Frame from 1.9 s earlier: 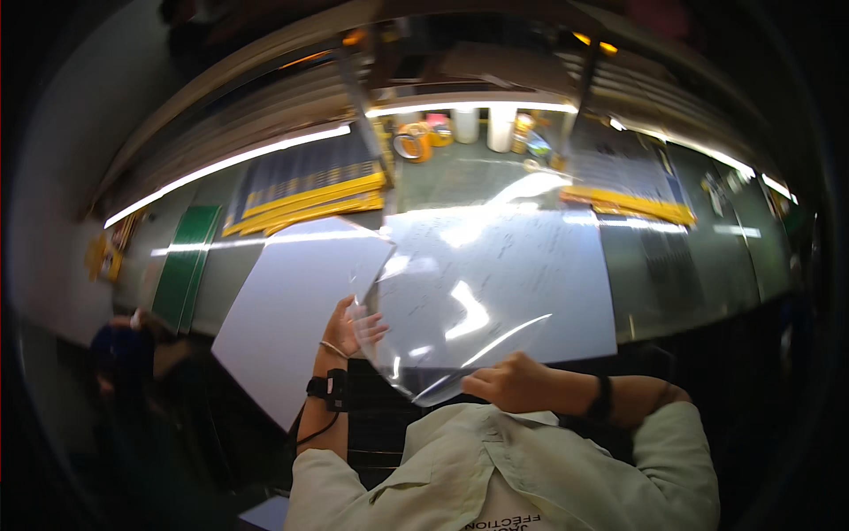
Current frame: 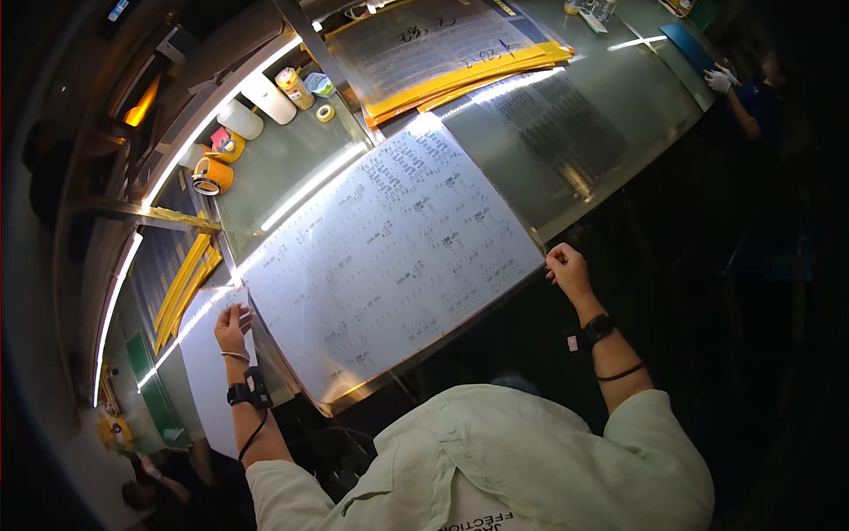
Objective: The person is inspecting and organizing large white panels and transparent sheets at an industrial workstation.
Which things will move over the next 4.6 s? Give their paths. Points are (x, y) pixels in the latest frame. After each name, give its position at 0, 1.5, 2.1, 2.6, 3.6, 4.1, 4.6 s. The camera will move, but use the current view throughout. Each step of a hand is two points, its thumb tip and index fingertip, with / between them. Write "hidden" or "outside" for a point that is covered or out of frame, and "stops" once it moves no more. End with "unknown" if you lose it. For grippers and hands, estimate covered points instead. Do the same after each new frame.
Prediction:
white copper-edged panel: (391, 252) (391, 252) (391, 252) (391, 252) (400, 278) (347, 290) (393, 277)
transparent film with sparse markings: (394, 255) (398, 275) (396, 275) (383, 267) (399, 280) (337, 307) hidden
left hand: (234, 306)/(239, 305) (264, 293)/(247, 281) (265, 291)/(260, 267) (271, 277)/(254, 267) (346, 412)/(355, 405) (270, 473)/(285, 454) (375, 397)/(386, 384)
right hand: (550, 257)/(550, 261) (588, 268)/(592, 269) (587, 268)/(591, 270) (450, 135)/(448, 115) (508, 346)/(488, 322) (546, 288)/(521, 276) (395, 160)/(377, 142)

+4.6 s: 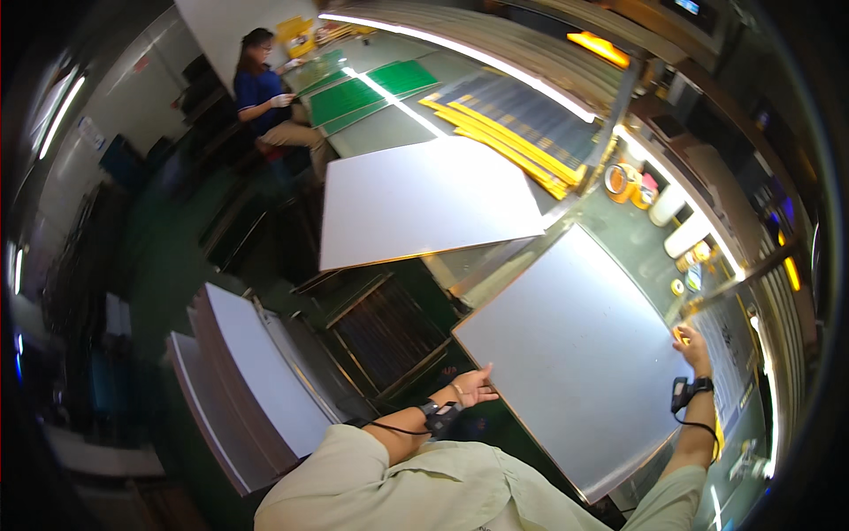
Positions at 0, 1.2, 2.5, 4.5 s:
white copper-edged panel: (577, 356) (594, 356) stops
white copper-edged panel: (424, 199) (350, 201) (390, 202) (147, 456)
left hand: (488, 362)/(496, 369) (279, 254)/(281, 243) (342, 230)/(366, 214) (119, 469)/(116, 466)
right hand: (673, 345)/(680, 329) (487, 144)/(503, 108) (407, 230)/(405, 229) unknown

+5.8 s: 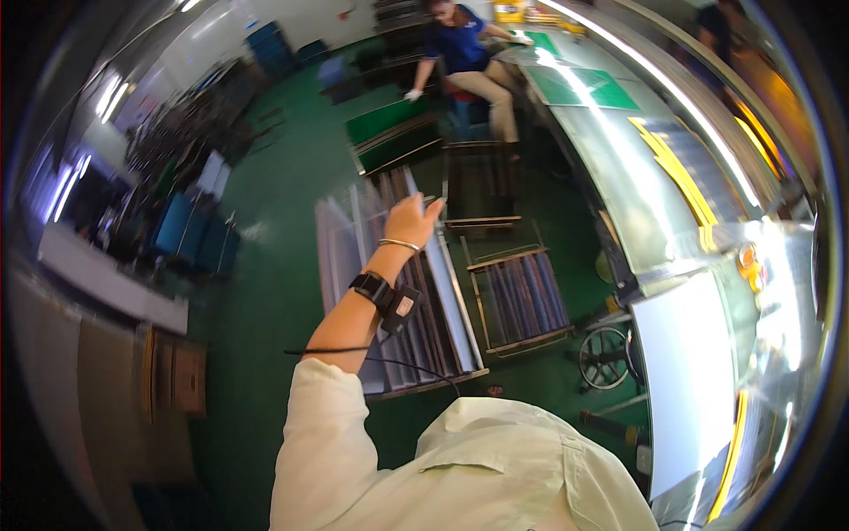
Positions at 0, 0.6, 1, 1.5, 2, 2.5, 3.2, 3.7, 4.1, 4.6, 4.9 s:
transparent film with dense printed pattern: hidden (690, 349) (676, 362) (690, 362) (697, 361) (700, 359) (703, 353) (706, 354) (697, 355) stops
left hand: (435, 214)/(408, 201) (628, 275)/(626, 280) (622, 282)/(615, 283) (690, 244)/(687, 245) (708, 244)/(705, 244) (709, 239)/(707, 240) (712, 233)/(710, 233) (714, 224)/(713, 224) (702, 248)/(698, 248) (695, 258)/(703, 250) (697, 258)/(704, 253)

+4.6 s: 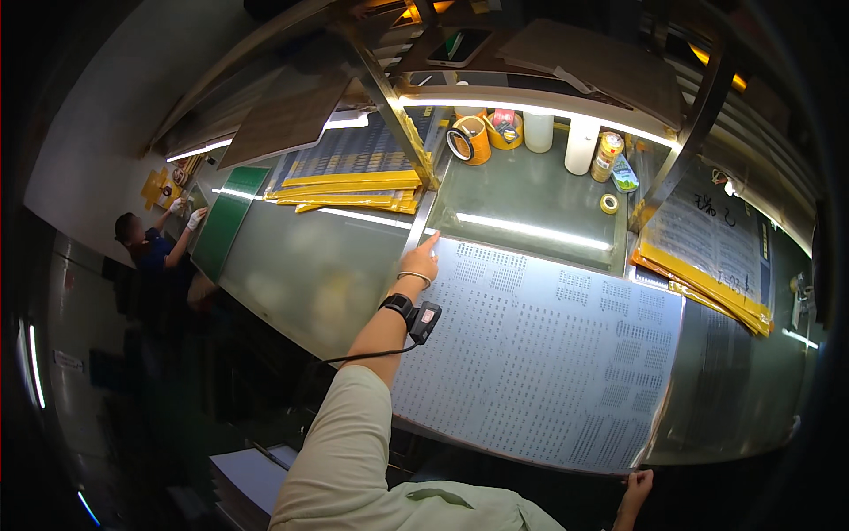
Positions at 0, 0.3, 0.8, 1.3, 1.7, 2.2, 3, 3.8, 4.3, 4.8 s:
white copper-edged panel: (544, 356) (544, 356) (544, 356) (544, 356) (531, 354) (565, 374) (280, 19) (234, 48) hidden hidden
white copper-edged panel: (285, 113) (285, 113) (285, 113) (285, 113) (285, 113) (285, 113) (285, 113) (278, 155) (316, 276) (336, 267)
transparent film with dense printed pattern: (544, 356) (552, 345) (541, 345) (541, 345) (529, 359) (560, 389) (277, 20) (234, 48) hidden hidden
transparent film with dense printed pattern: hidden hidden hidden hidden hidden hidden (218, 143) (269, 160) (313, 280) (334, 269)
left hand: (435, 259)/(437, 232) (442, 249)/(447, 227) (443, 248)/(431, 227) (447, 257)/(432, 234) (385, 408)/(363, 398) (385, 408)/(391, 409) (293, 364)/(308, 360) (282, 426)/(289, 422) outside/(258, 530) outside
right hand: (633, 475)/(637, 477) (639, 468)/(643, 470) (659, 313)/(671, 293) (668, 306)/(684, 289) (631, 474)/(647, 462) (665, 505)/(674, 478) (311, 71)/(309, 67) (314, 216)/(313, 203) (404, 297)/(403, 299) (445, 277)/(452, 282)

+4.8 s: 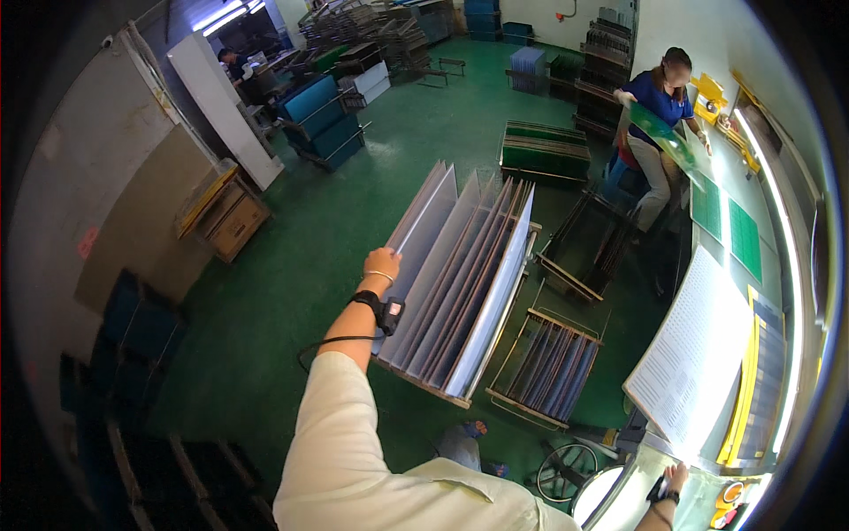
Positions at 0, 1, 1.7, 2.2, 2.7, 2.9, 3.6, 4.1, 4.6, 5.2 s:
white copper-edged panel: (692, 352) (698, 350) (698, 350) (698, 350) (698, 350) (698, 350) (685, 338) (691, 337) (676, 332) (690, 333)
white copper-edged panel: (414, 246) (399, 91) (756, 346) (630, 522) (599, 521) (607, 524) stops
transparent film with dense printed pattern: (692, 352) (698, 350) (698, 350) (698, 350) (698, 350) (698, 350) (686, 338) (692, 336) (777, 327) (669, 469)
left hand: (400, 253)/(393, 253) (214, 32)/(200, 53) (715, 237)/(723, 221) outside (608, 386)/(604, 396) (634, 338)/(635, 346) (640, 327)/(654, 359) (651, 327)/(670, 356) (654, 316)/(639, 323) (721, 347)/(703, 370)
right hand: (683, 466)/(676, 468) (570, 310)/(560, 295) unknown

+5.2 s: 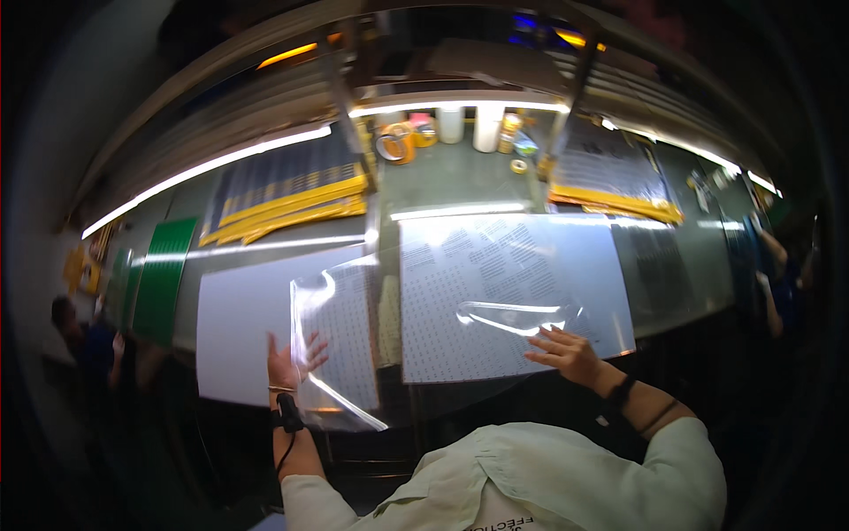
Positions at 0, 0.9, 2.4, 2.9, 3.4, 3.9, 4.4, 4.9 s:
transparent film with dense printed pattern: (431, 319) (533, 283) (521, 289) (524, 284) (521, 283) (521, 283) (510, 292) (508, 296)
left hand: (270, 332)/(306, 329) (399, 240)/(399, 237) (411, 234)/(407, 214) (416, 227)/(413, 215) (418, 228)/(409, 213) (414, 268)/(400, 251) (420, 380)/(427, 385) (409, 372)/(417, 379)
right hand: (545, 355)/(532, 352) (633, 337)/(634, 336) (639, 348)/(641, 348) (638, 343)/(644, 341) (600, 221)/(604, 207) (598, 218)/(602, 205) (573, 345)/(577, 314) (563, 362)/(553, 340)

